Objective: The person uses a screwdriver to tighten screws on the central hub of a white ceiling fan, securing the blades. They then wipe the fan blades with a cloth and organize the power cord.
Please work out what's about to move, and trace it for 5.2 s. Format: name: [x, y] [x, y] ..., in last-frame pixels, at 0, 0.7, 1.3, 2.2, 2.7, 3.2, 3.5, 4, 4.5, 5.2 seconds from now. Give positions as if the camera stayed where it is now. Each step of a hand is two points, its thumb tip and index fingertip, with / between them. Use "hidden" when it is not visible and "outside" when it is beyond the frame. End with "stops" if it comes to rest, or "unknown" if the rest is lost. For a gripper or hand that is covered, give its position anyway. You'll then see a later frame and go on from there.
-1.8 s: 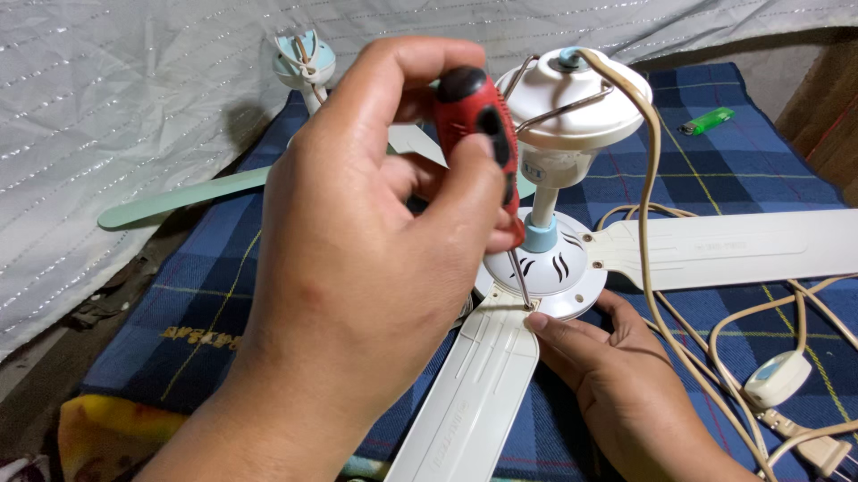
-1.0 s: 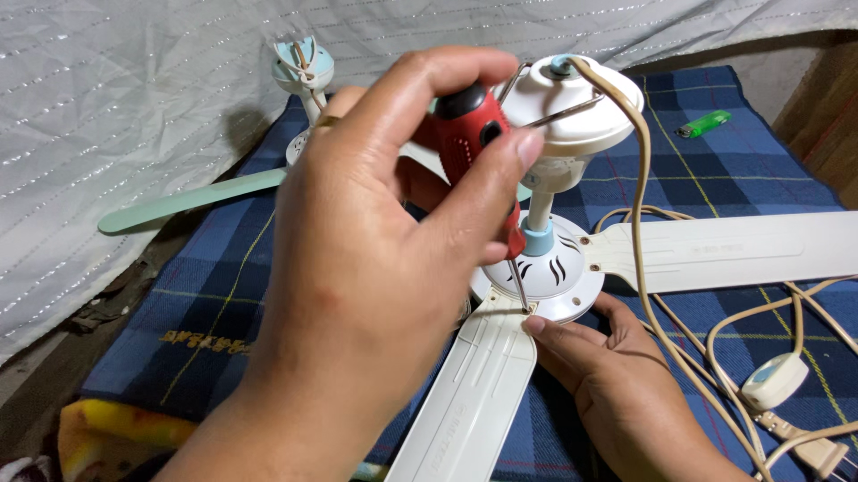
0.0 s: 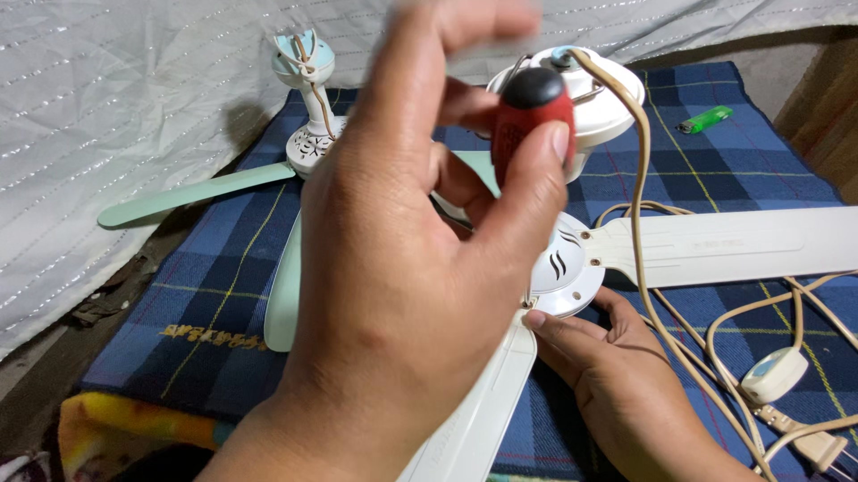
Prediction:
red and black screwdriver: [531, 141] [489, 155] [462, 168] [464, 179] [444, 197] [445, 168] [477, 157] [458, 170] [450, 178] [467, 164]
left hand: [558, 139]/[539, 59] [537, 126]/[510, 56] [509, 132]/[428, 105] [519, 175]/[505, 125] [516, 161]/[465, 177] [462, 169]/[446, 104] [489, 145]/[470, 56] [513, 160]/[500, 95] [511, 144]/[437, 138] [515, 163]/[480, 95]

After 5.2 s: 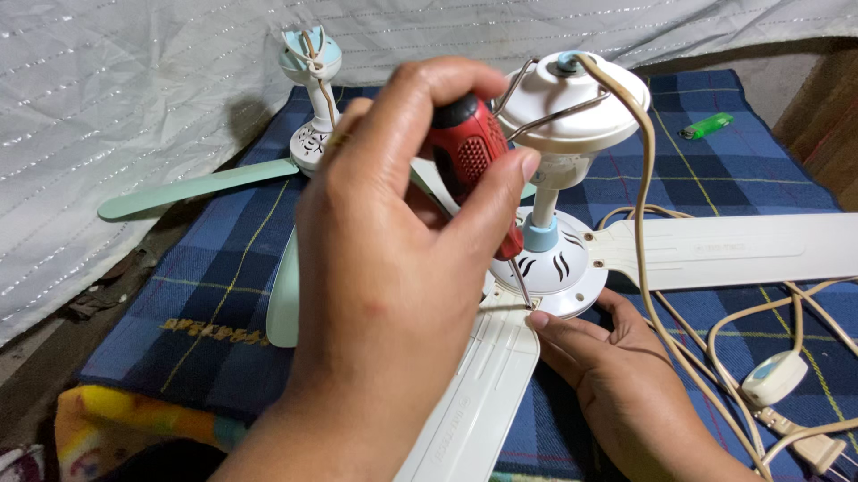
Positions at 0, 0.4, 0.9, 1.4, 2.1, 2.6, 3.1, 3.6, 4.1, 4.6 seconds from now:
red and black screwdriver: [480, 163] [465, 164] [467, 171] [470, 176] [475, 188] [467, 204] [481, 188] [480, 180] [514, 148] [486, 167]
left hand: [528, 163]/[495, 96] [534, 162]/[482, 133] [527, 131]/[459, 175] [504, 125]/[446, 119] [500, 124]/[506, 71] [513, 154]/[507, 149] [496, 158]/[474, 61] [488, 132]/[474, 80] [539, 162]/[538, 77] [551, 150]/[503, 71]

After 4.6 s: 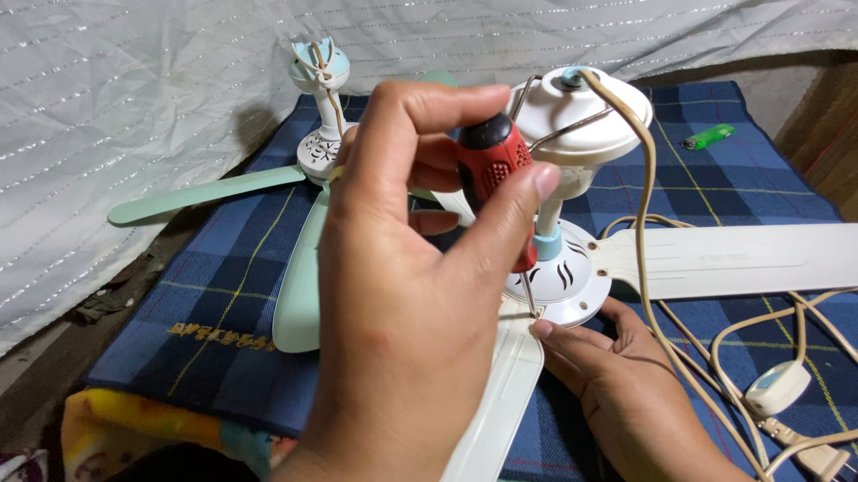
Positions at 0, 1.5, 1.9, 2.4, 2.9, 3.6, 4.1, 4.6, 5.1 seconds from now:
red and black screwdriver: [499, 181] [504, 176] [507, 176] [504, 178] [489, 182] [485, 177] [447, 210] [475, 194] [447, 196]
left hand: [562, 165]/[516, 89] [512, 165]/[513, 87] [510, 177]/[498, 95] [528, 192]/[511, 115] [506, 178]/[496, 115] [497, 190]/[469, 124] [485, 206]/[417, 136] [485, 210]/[450, 96] [473, 194]/[425, 109]

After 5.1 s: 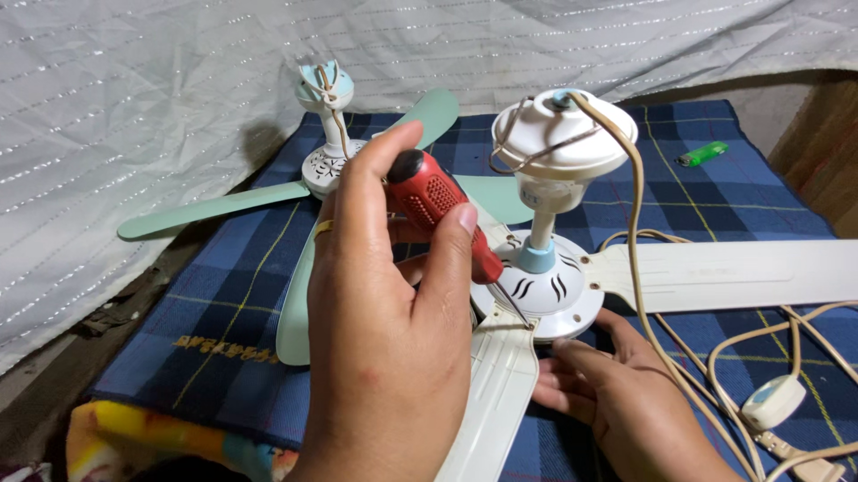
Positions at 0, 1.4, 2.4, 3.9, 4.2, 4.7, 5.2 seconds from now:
red and black screwdriver: [442, 214] [461, 221] [483, 230] [472, 255] [436, 262] [353, 288] [396, 317]
left hand: [467, 213]/[421, 131] [518, 202]/[471, 161] [541, 239]/[463, 151] [529, 255]/[492, 197] [448, 261]/[448, 199] [308, 295]/[295, 301] [430, 321]/[406, 299]
right hand: [560, 342]/[563, 319] [553, 351]/[568, 358] [556, 345]/[567, 364] [550, 345]/[561, 367] [548, 345]/[558, 366] [562, 348]/[568, 360] [575, 357]/[575, 341]

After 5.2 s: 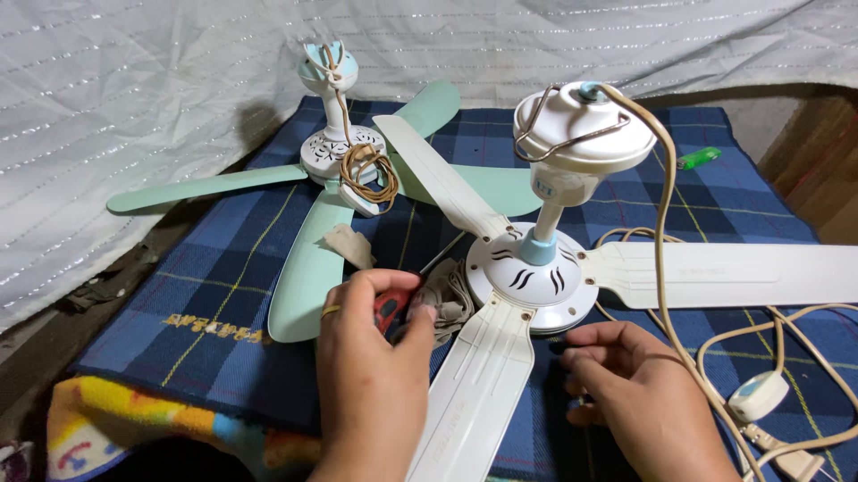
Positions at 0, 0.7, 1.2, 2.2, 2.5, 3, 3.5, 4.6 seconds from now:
red and black screwdriver: [397, 301] [379, 312] [379, 312] [379, 312] [379, 312] [411, 285] [388, 255] [417, 227]
left hand: [428, 309]/[405, 285] [521, 340]/[513, 305] [512, 312]/[518, 310] [491, 299]/[490, 289] [484, 324]/[492, 298] [402, 303]/[400, 255] [399, 253]/[357, 225] [445, 207]/[396, 176]
right hand: [568, 351]/[568, 335] [550, 315]/[564, 281] [552, 303]/[563, 270] [539, 343]/[538, 344] [536, 345]/[536, 347] [543, 344]/[540, 350] [526, 349]/[533, 336] [534, 344]/[535, 336]

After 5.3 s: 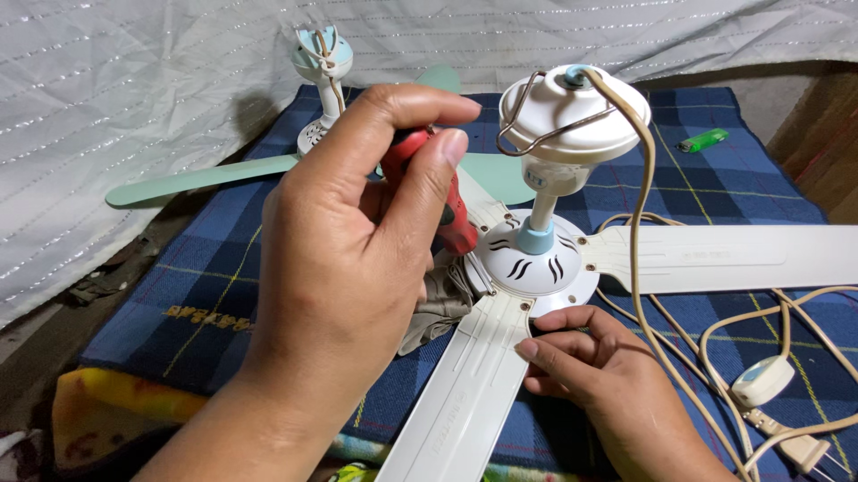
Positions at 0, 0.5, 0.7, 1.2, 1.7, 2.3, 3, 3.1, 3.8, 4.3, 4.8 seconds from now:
red and black screwdriver: [436, 198] [434, 175] [431, 184] [479, 158] [465, 156] [432, 154] [420, 168] [418, 154] [448, 163] [439, 142] [459, 131]
left hand: [464, 138]/[483, 108] [474, 146]/[446, 100] [493, 169]/[457, 100] [534, 168]/[523, 86] [517, 137]/[477, 130] [456, 158]/[440, 126] [483, 147]/[423, 102] [457, 146]/[424, 97] [516, 147]/[466, 143] [464, 138]/[446, 109] [475, 124]/[459, 149]

